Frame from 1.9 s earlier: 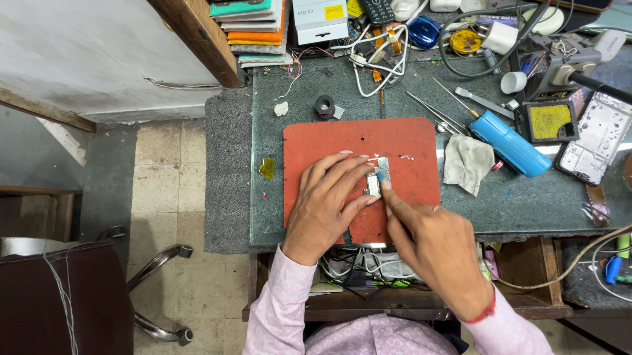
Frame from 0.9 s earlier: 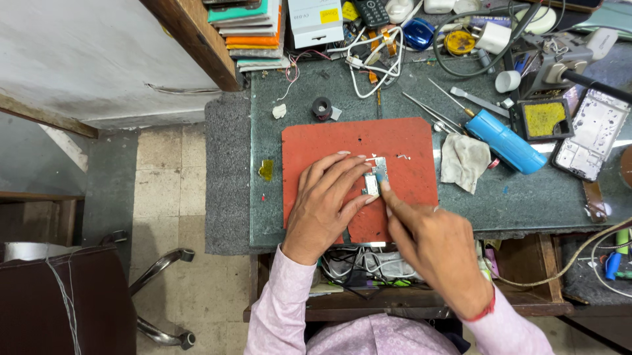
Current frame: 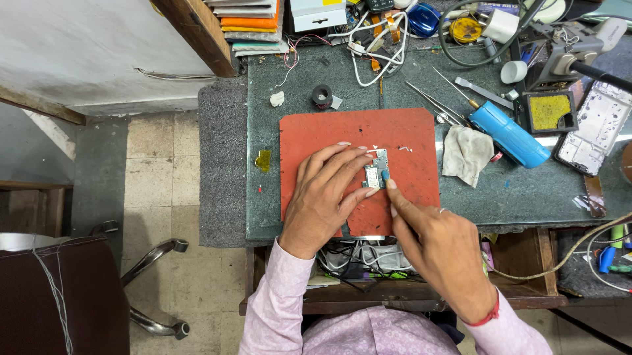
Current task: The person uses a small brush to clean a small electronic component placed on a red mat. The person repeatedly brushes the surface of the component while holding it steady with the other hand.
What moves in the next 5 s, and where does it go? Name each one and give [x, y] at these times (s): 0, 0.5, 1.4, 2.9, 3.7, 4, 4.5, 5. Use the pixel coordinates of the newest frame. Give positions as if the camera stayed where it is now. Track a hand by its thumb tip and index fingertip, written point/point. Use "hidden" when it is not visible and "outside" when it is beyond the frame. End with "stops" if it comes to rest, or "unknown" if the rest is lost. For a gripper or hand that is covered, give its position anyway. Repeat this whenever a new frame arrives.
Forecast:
small blue brush: [385, 175] [385, 180] [382, 180] [383, 170] [388, 181] [386, 166] [386, 165] [384, 160]
right hand: [398, 216]/[389, 182] [397, 223]/[390, 187] [397, 219]/[386, 187] [394, 213]/[388, 180] [394, 226]/[392, 188] [393, 208]/[390, 177] [391, 209]/[388, 176] [389, 199]/[386, 167]

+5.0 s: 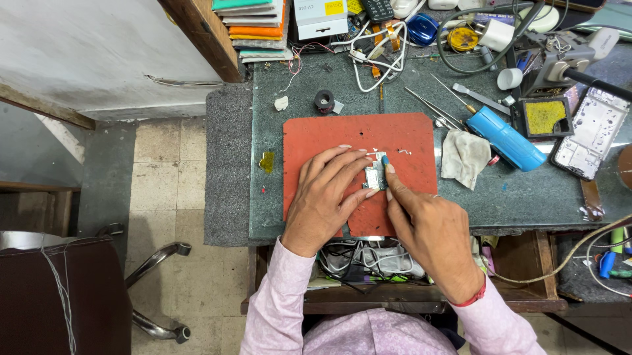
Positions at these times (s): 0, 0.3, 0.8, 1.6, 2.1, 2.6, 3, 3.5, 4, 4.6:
right hand: [390, 199]/[387, 168] [394, 214]/[390, 182] [394, 213]/[389, 180] [398, 205]/[390, 172] [398, 207]/[392, 174] [396, 207]/[391, 176] [394, 203]/[389, 172] [392, 203]/[388, 171] [391, 198]/[386, 169] [391, 204]/[385, 170]

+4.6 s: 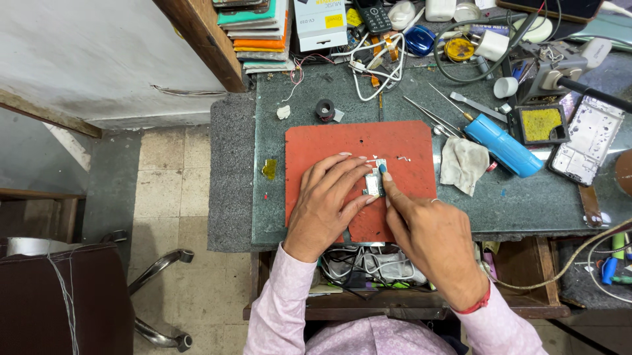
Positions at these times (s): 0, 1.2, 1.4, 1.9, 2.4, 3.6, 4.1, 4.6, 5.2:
small blue brush: [382, 169] [377, 157] [379, 161] [411, 129] [406, 116] [382, 168] [383, 173] [384, 180] [382, 179]
right hand: [391, 210]/[384, 177] [385, 196]/[381, 165] [388, 201]/[382, 173] [417, 163]/[416, 134] [413, 151]/[412, 124] [394, 204]/[387, 178] [394, 213]/[386, 179] [393, 221]/[387, 186] [394, 220]/[386, 187]

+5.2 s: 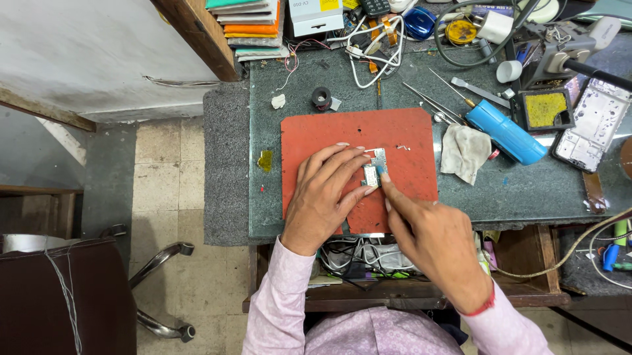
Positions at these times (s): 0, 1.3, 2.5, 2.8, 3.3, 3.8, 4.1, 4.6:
small blue brush: [380, 170] [377, 155] [386, 166] [383, 156] [382, 152] [381, 152] [384, 163] [385, 162]
right hand: [393, 211]/[384, 178] [387, 195]/[381, 167] [393, 208]/[388, 173] [389, 195]/[385, 164] [390, 193]/[384, 161] [391, 193]/[385, 161] [395, 203]/[387, 170] [396, 202]/[388, 168]

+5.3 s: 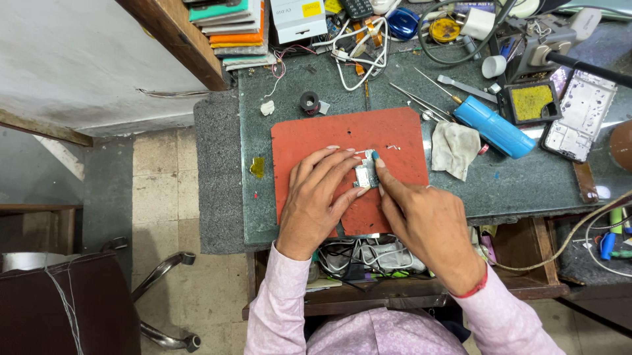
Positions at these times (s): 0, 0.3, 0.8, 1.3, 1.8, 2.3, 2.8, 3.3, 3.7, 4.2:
small blue brush: [375, 156] [377, 154] [376, 153] [375, 155] [373, 158] [369, 162] [373, 172] [374, 181] stops
right hand: [385, 197]/[379, 164] [387, 194]/[381, 163] [386, 193]/[379, 163] [386, 195]/[379, 164] [386, 199]/[378, 168] [384, 204]/[374, 172] [387, 213]/[378, 179] [392, 220]/[379, 188] stops

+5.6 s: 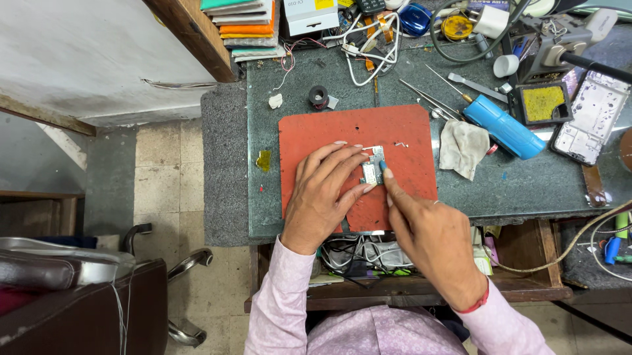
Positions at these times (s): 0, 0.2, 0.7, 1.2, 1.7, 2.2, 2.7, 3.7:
small blue brush: [383, 166] [381, 180] [382, 167] [383, 164] [380, 176] [385, 160] [384, 167] [380, 162]
right hand: [392, 210]/[387, 176] [385, 223]/[383, 184] [392, 211]/[386, 175] [388, 208]/[386, 171] [385, 216]/[383, 180] [393, 204]/[388, 169] [388, 212]/[387, 176] [387, 207]/[384, 173]

